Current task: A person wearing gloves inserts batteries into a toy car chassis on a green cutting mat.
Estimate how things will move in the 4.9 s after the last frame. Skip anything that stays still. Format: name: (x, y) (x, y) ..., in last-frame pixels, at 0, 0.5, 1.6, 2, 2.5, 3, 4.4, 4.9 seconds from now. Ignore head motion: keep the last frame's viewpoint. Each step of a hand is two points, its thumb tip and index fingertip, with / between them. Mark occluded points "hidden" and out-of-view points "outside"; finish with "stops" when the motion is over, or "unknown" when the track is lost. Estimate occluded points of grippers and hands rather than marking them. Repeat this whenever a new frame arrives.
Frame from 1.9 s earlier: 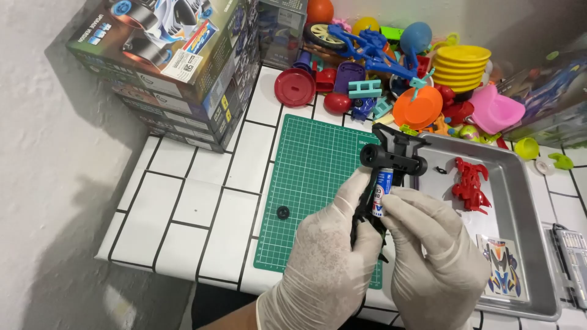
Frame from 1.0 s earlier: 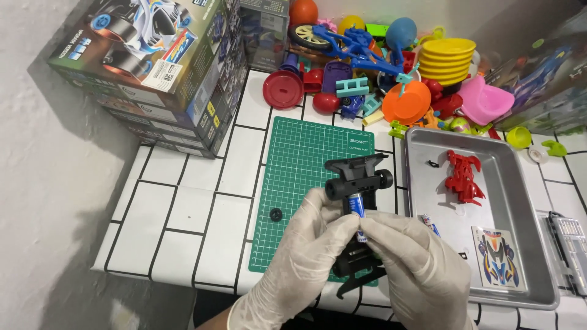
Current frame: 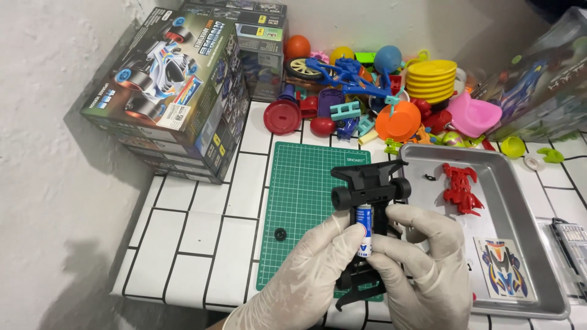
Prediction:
black toy car chassis: (367, 234) (353, 227) (308, 241) (297, 237) (293, 243) (310, 243) (345, 249) (333, 241)
blue and white AA battery: (364, 230) (351, 219) (340, 222) (325, 216) stops
small silver motor with blue cap: hidden hidden hidden (337, 251) (346, 256) (365, 257) (332, 275) (324, 272)
left hand: (361, 227)/(393, 208) (347, 216)/(366, 196) (285, 226)/(301, 220) (281, 216)/(316, 227) (278, 226)/(311, 230) (295, 228)/(327, 230) (343, 285)/(334, 232) (327, 237)/(363, 222)
right hand: (376, 249)/(369, 239) (364, 239)/(353, 228) (343, 240)/(346, 224) (360, 226)/(353, 206) (355, 265)/(350, 253) (380, 264)/(358, 254) (369, 283)/(353, 258) (364, 282)/(355, 254)

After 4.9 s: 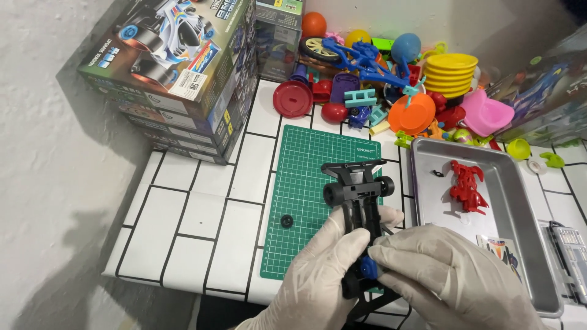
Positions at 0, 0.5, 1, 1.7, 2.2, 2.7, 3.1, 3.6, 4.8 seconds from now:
black toy car chassis: (362, 233) (361, 231) (363, 226) (362, 226) (364, 240) (364, 254) (365, 254) (357, 237) (322, 208)
small silver motor with blue cap: (371, 268) (371, 268) (363, 261) (354, 256) (359, 259) (360, 271) (361, 266) (361, 256) (333, 228)
left hand: (358, 228)/(394, 215) (379, 257)/(396, 214) (370, 246)/(399, 205) (353, 261)/(392, 201) (351, 254)/(383, 214) (356, 288)/(359, 243) (358, 280)/(365, 250) (352, 268)/(359, 229) (328, 226)/(321, 198)
right hand: (384, 276)/(378, 247) (388, 275)/(378, 239) (385, 267)/(377, 241) (375, 274)/(364, 249) (365, 279)/(355, 243) (369, 290)/(360, 250) (365, 284)/(360, 247) (369, 277)/(369, 234) (344, 213)/(343, 207)

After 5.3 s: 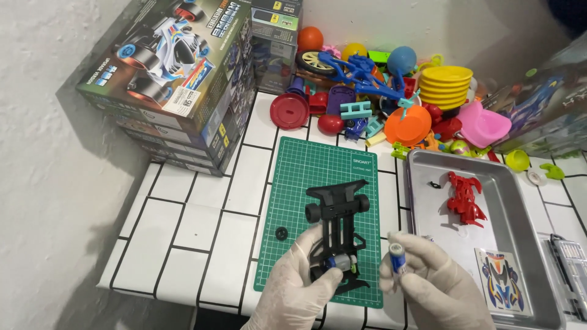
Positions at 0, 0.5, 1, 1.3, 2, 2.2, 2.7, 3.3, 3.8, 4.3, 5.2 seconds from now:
black toy car chassis: (338, 237) (342, 247) (343, 249) (341, 248) (346, 245) (347, 242) (350, 239) (351, 254) (352, 261) (360, 269) (365, 283)
blue and white AA battery: (398, 260) (380, 250) (347, 255) (341, 245) (342, 242) (343, 239) (343, 238) (341, 247) (343, 254) (353, 266) (358, 284)
small silver motor with blue cap: (340, 262) (341, 273) (338, 274) (336, 273) (340, 270) (342, 268) (341, 265) (345, 279) (347, 295) hidden hidden
left hand: (340, 271)/(342, 222) (341, 278)/(344, 229) (346, 277)/(346, 224) (345, 273)/(339, 219) (347, 274)/(343, 217) (343, 273)/(337, 216) (342, 270)/(343, 211) (338, 252)/(356, 233) (349, 265)/(359, 244) (353, 281)/(367, 247) (362, 289)/(378, 271)
right hand: (405, 276)/(393, 237) (381, 261)/(390, 223) (349, 271)/(351, 248) (343, 265)/(345, 237) (347, 256)/(356, 236) (351, 255)/(381, 216) (347, 255)/(355, 209) (353, 258)/(336, 240) (373, 271)/(364, 257) (381, 286)/(379, 268) (382, 298)/(381, 275)

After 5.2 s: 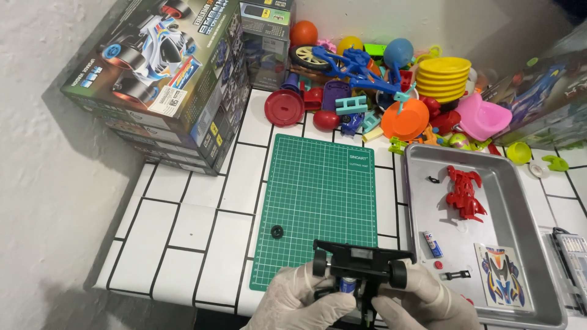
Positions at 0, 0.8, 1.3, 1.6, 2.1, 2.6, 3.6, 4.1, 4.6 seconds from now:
black toy car chassis: (358, 283) (365, 291) (356, 283) (355, 284) (355, 281) (316, 241) (343, 253) stops
blue and white AA battery: (348, 285) (353, 294) (350, 286) (350, 287) (351, 284) (311, 235) (335, 242) (337, 247) (338, 247)
blue and white AA battery: (432, 244) (432, 244) (432, 244) (432, 244) (432, 244) (432, 244) (430, 266) (397, 285) (396, 272)
small silver motor with blue cap: hidden hidden hidden hidden hidden (315, 265) (342, 278) (343, 280) (345, 282)
left hand: (353, 290)/(371, 270) (362, 305)/(380, 280) (357, 299)/(366, 282) (355, 300)/(365, 277) (358, 297)/(374, 269) (316, 239)/(326, 228) (342, 252)/(344, 236) (345, 254)/(347, 236) (346, 254)/(352, 238)
right hand: (375, 298)/(374, 274) (387, 291)/(391, 289) (367, 282)/(363, 251) (367, 271)/(364, 252) (372, 264)/(364, 248) (456, 236)/(446, 233) (430, 277)/(428, 259) (399, 299)/(393, 263) (409, 297)/(400, 265)

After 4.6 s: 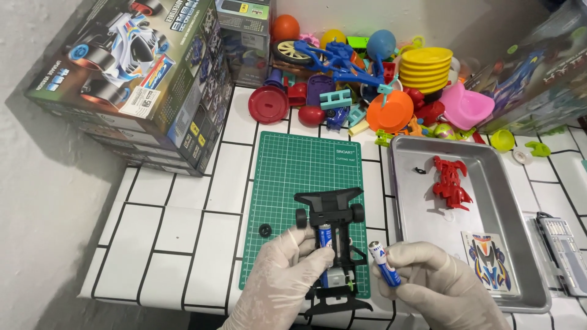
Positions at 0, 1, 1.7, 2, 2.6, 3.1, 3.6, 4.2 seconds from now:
black toy car chassis: (333, 248) (340, 255) (341, 256) (336, 249) (326, 247) (323, 242) (317, 247) (322, 249)
blue and white AA battery: (326, 242) (334, 252) (333, 257) (329, 245) (324, 241) (319, 237) (355, 233) (335, 257)
blue and white AA battery: (384, 264) (403, 273) (419, 279) (395, 262) (350, 257) (336, 249) (379, 240) (359, 274)
small silver motor with blue cap: (334, 277) (342, 286) (339, 290) (338, 272) hidden hidden (324, 270) (329, 274)
left hand: (333, 249)/(339, 233) (323, 246)/(334, 241) (335, 260)/(341, 247) (329, 248)/(333, 228) (320, 250)/(327, 220) (315, 240)/(325, 217) (303, 244)/(323, 208) (309, 249)/(322, 212)
right hand: (398, 288)/(388, 257) (432, 301)/(412, 270) (443, 296)/(428, 264) (386, 268)/(364, 262) (329, 256)/(334, 252) (324, 256)/(338, 263) (365, 249)/(376, 259) (349, 276)/(347, 263)

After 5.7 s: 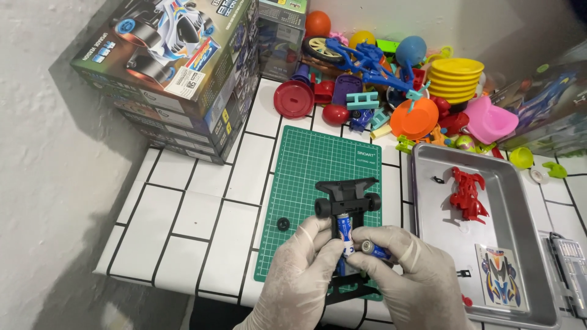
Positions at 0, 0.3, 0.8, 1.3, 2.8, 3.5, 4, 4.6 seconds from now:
blue and white AA battery: (346, 235) (343, 227) (338, 223) (342, 225) (350, 225) (345, 227) (343, 230) (347, 241)
blue and white AA battery: (376, 250) (373, 243) (375, 235) (411, 241) (378, 237) (377, 235) (378, 237) (384, 246)
small silver motor with blue cap: (347, 267) (344, 261) (341, 256) (347, 260) (352, 257) (344, 256) (343, 259) (347, 270)
left hand: (342, 240)/(353, 220) (341, 235)/(352, 212) (337, 227)/(351, 209) (341, 232)/(352, 211) (348, 237)/(361, 206) (337, 237)/(344, 201) (340, 236)/(351, 203) (342, 247)/(331, 196)
right hand: (352, 259)/(353, 239) (342, 250)/(350, 232) (347, 244)/(342, 223) (377, 238)/(386, 223) (347, 233)/(363, 245) (346, 228)/(344, 207) (344, 232)/(343, 210) (350, 243)/(349, 222)

